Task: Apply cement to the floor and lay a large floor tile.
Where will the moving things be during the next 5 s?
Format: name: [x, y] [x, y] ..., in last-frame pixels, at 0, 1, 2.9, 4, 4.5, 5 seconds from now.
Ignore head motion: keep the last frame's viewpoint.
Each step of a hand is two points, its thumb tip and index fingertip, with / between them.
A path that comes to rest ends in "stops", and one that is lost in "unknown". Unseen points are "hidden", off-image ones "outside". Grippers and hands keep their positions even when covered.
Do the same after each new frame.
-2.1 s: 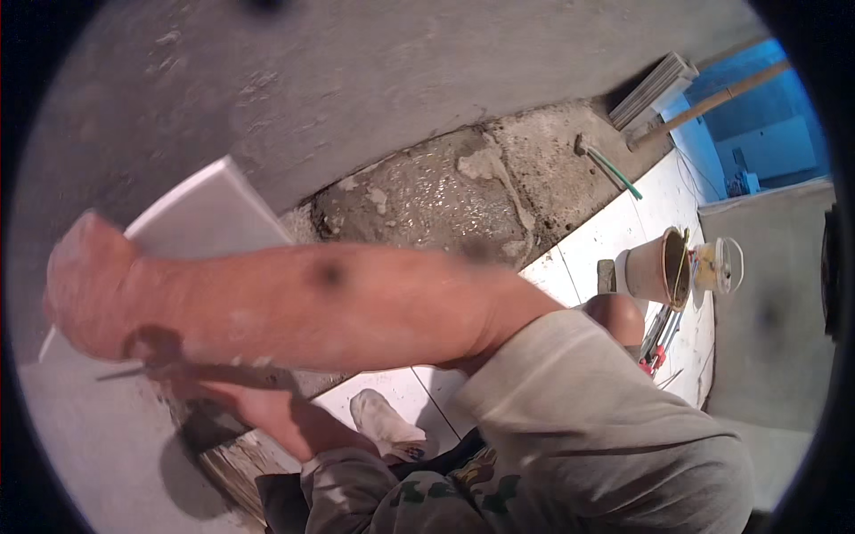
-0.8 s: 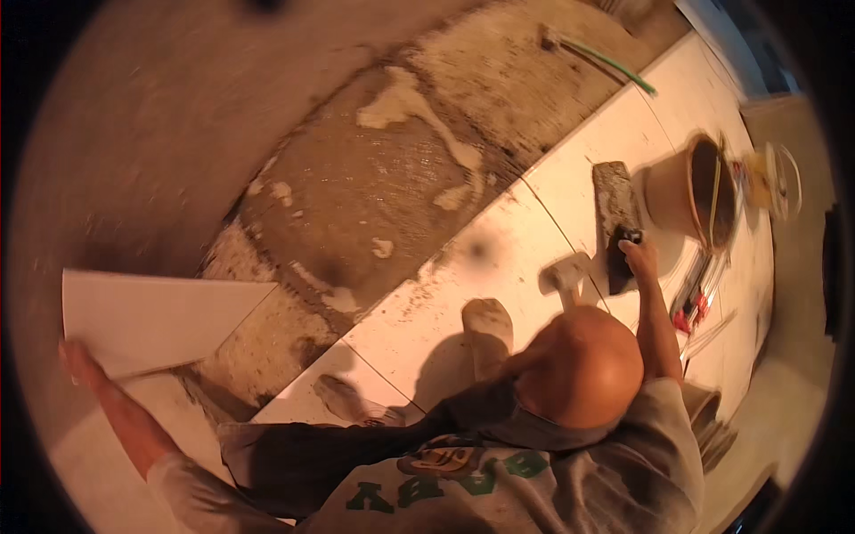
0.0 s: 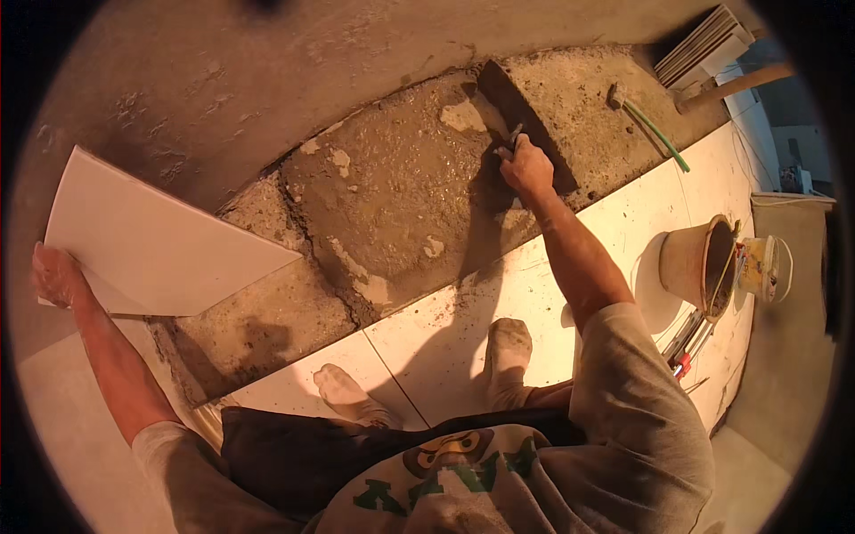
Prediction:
notched trowel with black handle: [525, 127] [532, 122] [384, 250] [598, 89] [570, 121] [581, 118]
right hand: [504, 151]/[520, 150] [508, 142]/[522, 142] [393, 267]/[411, 249] [563, 116]/[579, 118] [550, 147]/[561, 142] [530, 100]/[542, 90]

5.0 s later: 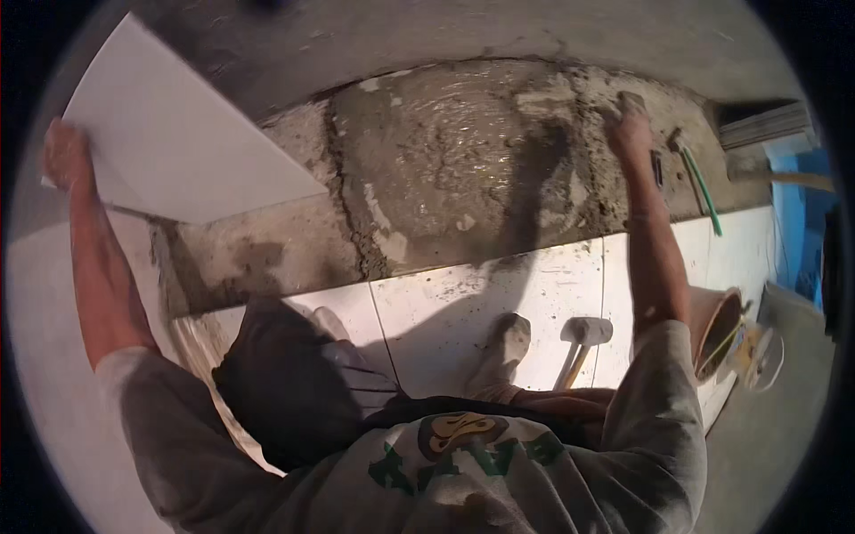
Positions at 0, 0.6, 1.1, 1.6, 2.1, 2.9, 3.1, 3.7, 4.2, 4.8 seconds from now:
large white floor tile: [167, 140] [183, 187] [209, 139] [252, 65] [470, 120] [476, 176] [470, 187] [459, 165] [463, 167] [466, 165]
left hand: [67, 132]/[59, 130] [62, 163]/[58, 149] [195, 220]/[207, 215] [197, 188]/[226, 173] [269, 135]/[273, 137] [316, 183]/[314, 191] [322, 188]/[315, 198] [321, 171]/[317, 181] [333, 171]/[322, 180] [371, 268]/[356, 260]
right hand: [602, 113]/[615, 108] [70, 194]/[68, 170] [71, 121]/[103, 78] outside [634, 131]/[626, 134] [603, 169]/[601, 172] [597, 180]/[599, 185] [588, 150]/[593, 154] [583, 153]/[592, 156] [589, 188]/[590, 189]

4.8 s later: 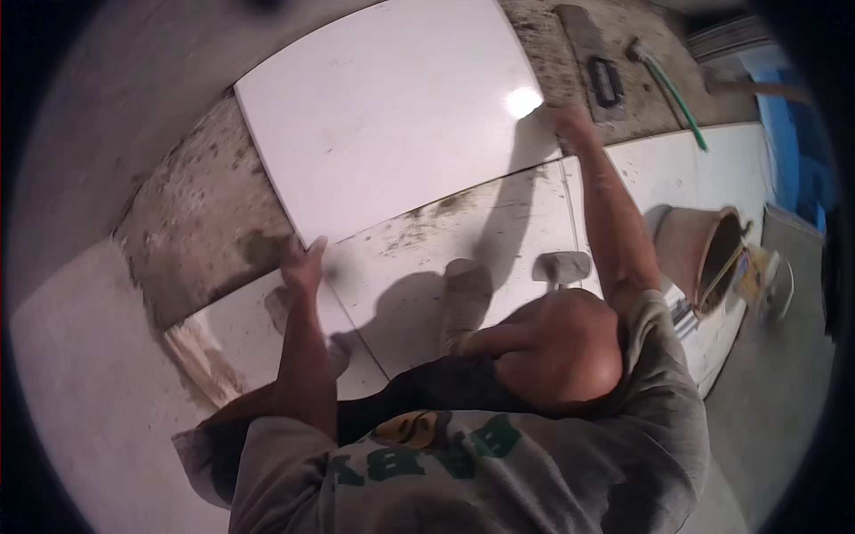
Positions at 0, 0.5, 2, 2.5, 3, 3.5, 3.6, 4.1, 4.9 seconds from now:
large white floor tile: [394, 113] [403, 108] [409, 105] [401, 106] stops
rubber mallet with wooden handle: [562, 272] [562, 272] [562, 272] [557, 280] [522, 171] [482, 168] [493, 162] [454, 197] [417, 203]
left hand: [320, 240]/[306, 235] [320, 247]/[301, 252] [314, 242]/[292, 239] [319, 245]/[294, 240] [322, 244]/[300, 247] [326, 244]/[304, 245] stops
right hand: [541, 112]/[543, 113] [545, 135]/[549, 131] [511, 165]/[533, 144] [540, 312]/[563, 309] [521, 198]/[509, 215] [481, 200]/[485, 213] [486, 199]/[486, 212] [461, 230]/[475, 229] [437, 234]/[443, 222]

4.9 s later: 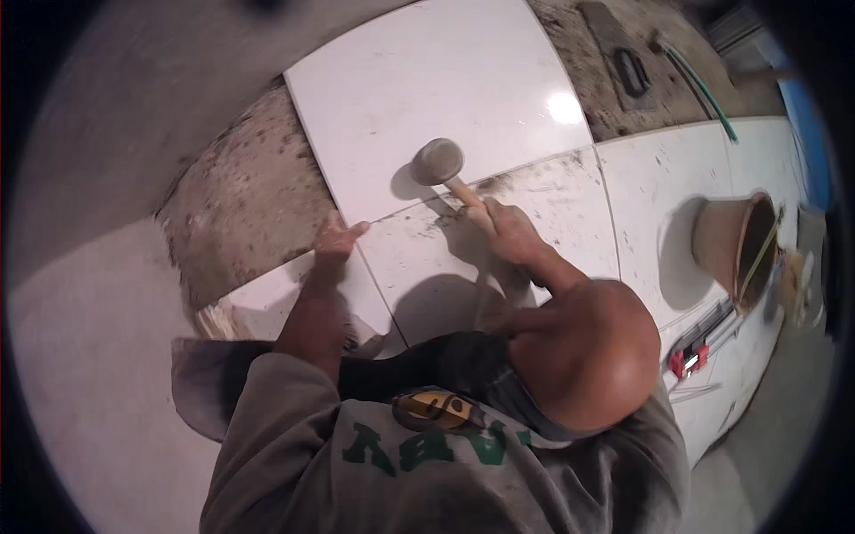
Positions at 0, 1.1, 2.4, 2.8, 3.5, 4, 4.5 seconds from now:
rubber mallet with wooden handle: [454, 183] [436, 188] [434, 42] [444, 23] [507, 130] [439, 177] [432, 174]
left hand: [365, 225]/[344, 222] [368, 226]/[347, 226] [416, 158]/[366, 114] [418, 156]/[366, 112] [384, 194]/[344, 153] [373, 222]/[336, 193] [370, 222]/[351, 202]
right hand: [473, 211]/[479, 202] [452, 219]/[471, 213] [441, 78]/[451, 96] [458, 75]/[469, 94] [512, 179]/[510, 199] [469, 211]/[481, 206] [466, 209]/[482, 207]

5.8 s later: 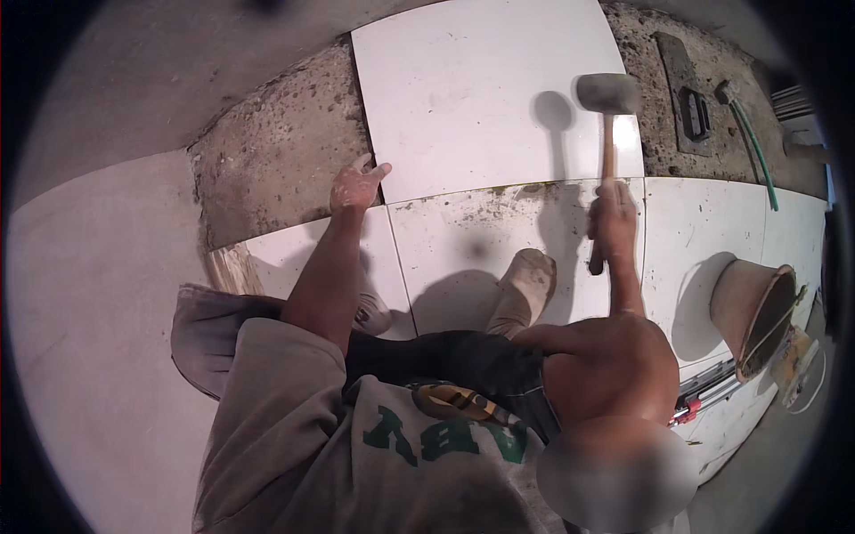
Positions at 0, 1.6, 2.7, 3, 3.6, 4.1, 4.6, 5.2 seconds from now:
large white floor tile: [494, 93] [497, 90] [502, 94] [500, 94] [496, 94] [495, 92] [502, 95] [512, 95]
rubber mallet with wooden handle: [608, 128] [452, 131] [452, 149] [608, 118] [687, 127] [698, 138] [730, 111] [483, 119]
left hand: [394, 171]/[369, 158] [398, 187]/[377, 188] [391, 182]/[371, 184] [397, 183]/[381, 189] [399, 182]/[382, 189] [397, 182]/[380, 187] [391, 182]/[376, 193] [386, 182]/[369, 193]
right hand: [612, 179]/[599, 196] [492, 174]/[519, 174] [500, 196]/[523, 192] [595, 183]/[594, 188] [679, 147]/[668, 161] [671, 158]/[663, 172] [682, 154]/[675, 165] [519, 171]/[533, 171]

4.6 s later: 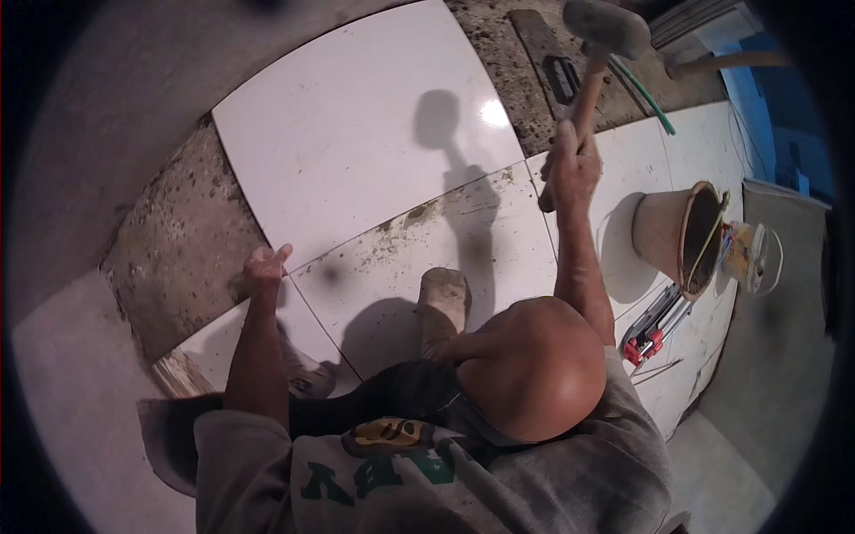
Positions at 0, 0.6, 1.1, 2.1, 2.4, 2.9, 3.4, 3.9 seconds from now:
rubber mallet with wooden handle: [596, 67] [345, 168] [408, 151] [379, 172] [460, 236] [479, 126] [326, 53] [322, 66]
left hand: [287, 248]/[277, 263] [283, 250]/[270, 265] [293, 243]/[279, 257] [265, 222]/[266, 230] [273, 211]/[263, 219] [330, 149]/[285, 113] [335, 153]/[284, 115] [332, 155]/[280, 119]
right hand: [554, 128]/[551, 139] [394, 207]/[409, 199] [407, 203]/[419, 198] [414, 214]/[431, 217] [479, 286]/[484, 305] [493, 183]/[498, 201] [365, 92]/[389, 94] [368, 99]/[393, 101]

